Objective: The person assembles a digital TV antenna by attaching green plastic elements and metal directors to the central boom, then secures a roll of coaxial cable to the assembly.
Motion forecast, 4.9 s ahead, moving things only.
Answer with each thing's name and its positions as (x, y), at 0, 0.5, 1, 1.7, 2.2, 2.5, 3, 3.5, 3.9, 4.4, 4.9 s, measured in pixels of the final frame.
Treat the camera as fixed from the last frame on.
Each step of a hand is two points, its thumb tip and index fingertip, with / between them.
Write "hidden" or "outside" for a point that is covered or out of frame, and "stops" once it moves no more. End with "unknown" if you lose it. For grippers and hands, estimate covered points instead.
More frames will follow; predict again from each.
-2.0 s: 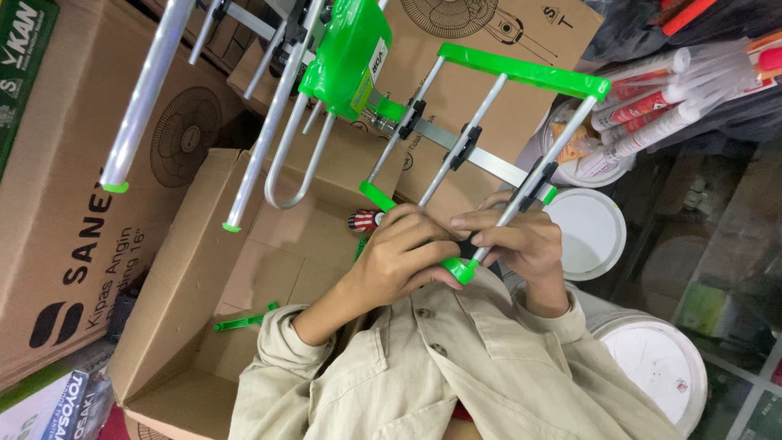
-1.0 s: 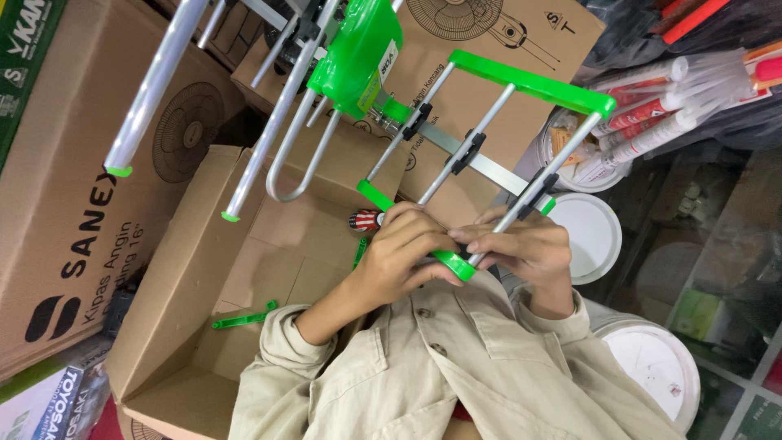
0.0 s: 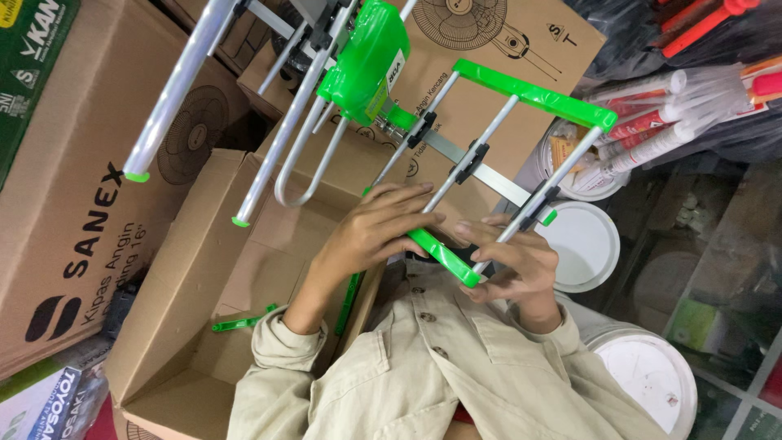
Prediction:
green and silver TV antenna: (365, 71) (365, 68) (367, 67) (366, 68) (365, 71) (372, 71) (396, 49) (401, 36) (419, 24) (465, 14) (437, 19)
left hand: (422, 252)/(434, 216) (426, 250)/(430, 217) (427, 249)/(432, 219) (417, 262)/(407, 224) (237, 114)/(216, 73) (330, 52)/outside (362, 21)/outside (365, 23)/outside (404, 51)/outside (442, 50)/outside (343, 55)/(316, 52)
right hand: (460, 279)/(482, 249) (459, 273)/(482, 248) (452, 284)/(485, 247) (455, 270)/(488, 246) (491, 260)/(515, 222) (513, 247)/(535, 209) (618, 81)/(598, 68) outside outside outside outside

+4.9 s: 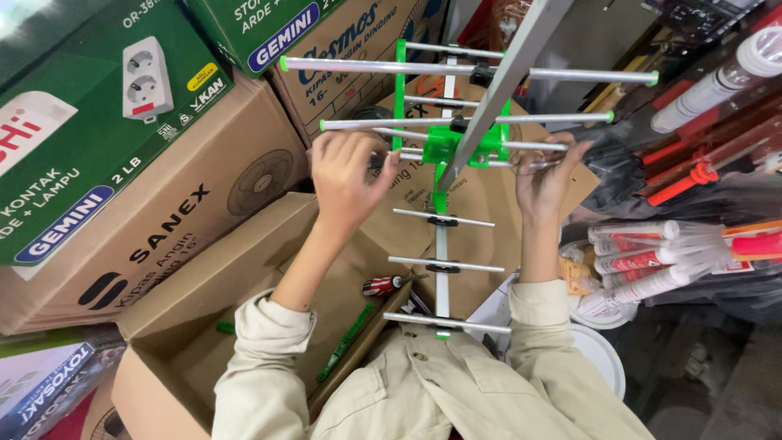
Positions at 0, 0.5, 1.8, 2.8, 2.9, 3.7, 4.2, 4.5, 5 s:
green and silver TV antenna: (464, 144) (449, 126) (439, 127) (442, 132) stops
left hand: (398, 151)/(380, 146) (442, 143)/(411, 109) (436, 144)/(408, 114) (443, 149)/(413, 121) stops
right hand: (588, 148)/(551, 144) (564, 107)/(525, 112) (432, 168)/(444, 157) (437, 163)/(448, 164) (437, 166)/(449, 169) stops

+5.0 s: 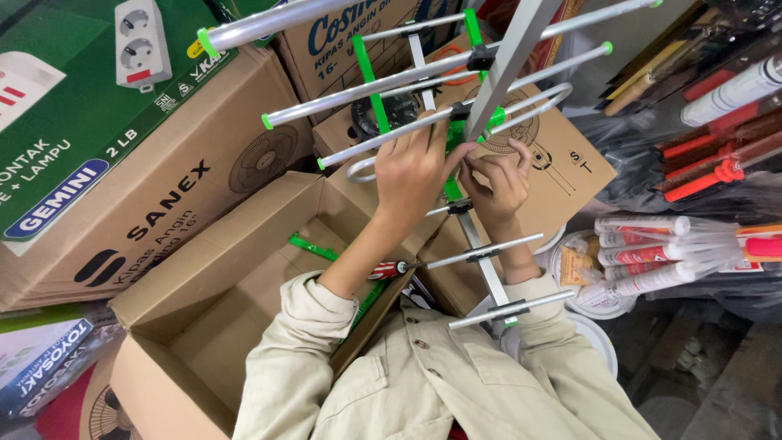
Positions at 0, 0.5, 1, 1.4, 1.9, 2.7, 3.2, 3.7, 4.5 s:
green and silver TV antenna: (472, 125) (468, 122) (466, 115) stops
left hand: (473, 144)/(441, 114) (469, 142)/(438, 111) (468, 131)/(436, 99) (465, 131)/(434, 99) (464, 130)/(433, 99) (463, 135)/(431, 106) stops

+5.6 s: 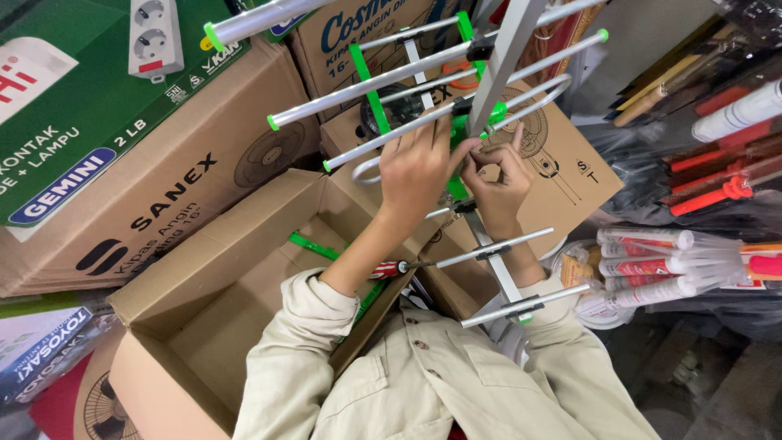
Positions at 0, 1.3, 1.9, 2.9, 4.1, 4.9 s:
green and silver TV antenna: (475, 120) (476, 120) (473, 122) (452, 93) (413, 123) (413, 123)
left hand: (475, 140)/(444, 111) (478, 142)/(444, 111) (476, 140)/(445, 107) (451, 112)/(417, 82) (317, 260)/(319, 255) (317, 337)/(302, 312)
right hand: (467, 158)/(478, 162) (467, 158)/(478, 162) (468, 159)/(477, 164) (447, 141)/(458, 138) (555, 222)/(561, 219) (356, 267)/(354, 256)

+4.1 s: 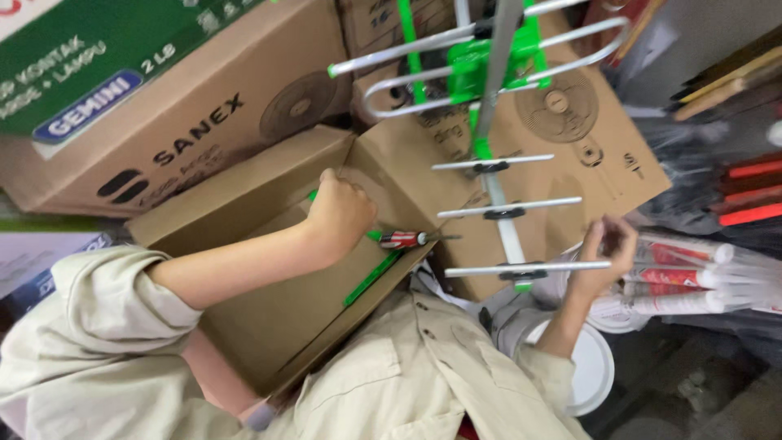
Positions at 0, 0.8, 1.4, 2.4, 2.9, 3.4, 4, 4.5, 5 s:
green and silver TV antenna: (491, 64) (491, 64) (491, 64) (514, 84) (495, 85) (488, 85) (497, 85) (501, 87) (490, 89)
green plastic end strip: (370, 233) (361, 219) (369, 228) (574, 348) (611, 228) (621, 242) (617, 254) (628, 251) (625, 248)
left hand: (345, 219)/(347, 215) (333, 295)/(321, 269) (334, 291)/(323, 265) (505, 191)/(514, 172) (527, 211)/(539, 182) (526, 194)/(540, 186) (518, 184)/(542, 174) (486, 192)/(505, 181) (518, 200)/(531, 168)
right hand: (596, 224)/(603, 221) (377, 234)/(376, 223) (385, 243)/(390, 226) (582, 359)/(568, 326) (589, 240)/(590, 223) (559, 249)/(568, 222) (560, 248)/(562, 241) (574, 247)/(572, 239) (564, 241)/(568, 229)

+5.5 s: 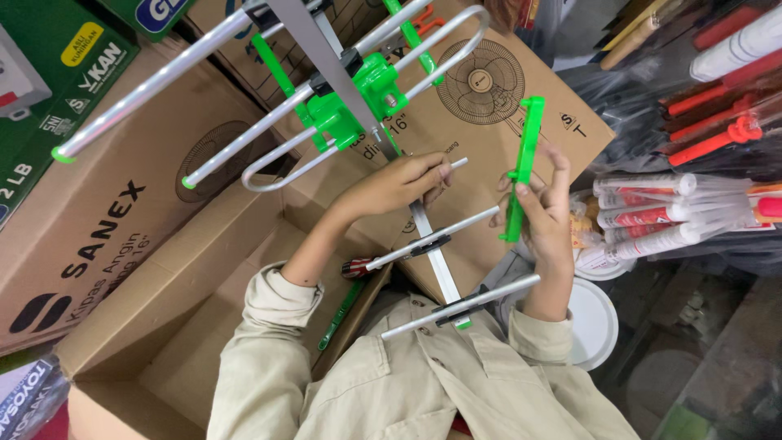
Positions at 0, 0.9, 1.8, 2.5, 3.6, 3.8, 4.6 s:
green plastic end strip: (523, 170) (532, 199) (527, 205) (528, 198) (518, 205) stops
left hand: (446, 170)/(444, 186) (444, 163)/(451, 180) (445, 165)/(450, 179) (449, 167)/(455, 175) (471, 226)/(468, 224) (474, 226)/(468, 225) (470, 221)/(462, 226)
right hand: (521, 187)/(532, 156) (511, 202)/(515, 179) (509, 209)/(508, 186) (515, 203)/(509, 174) (506, 210)/(504, 175) (504, 210)/(505, 169) (564, 272)/(543, 239)

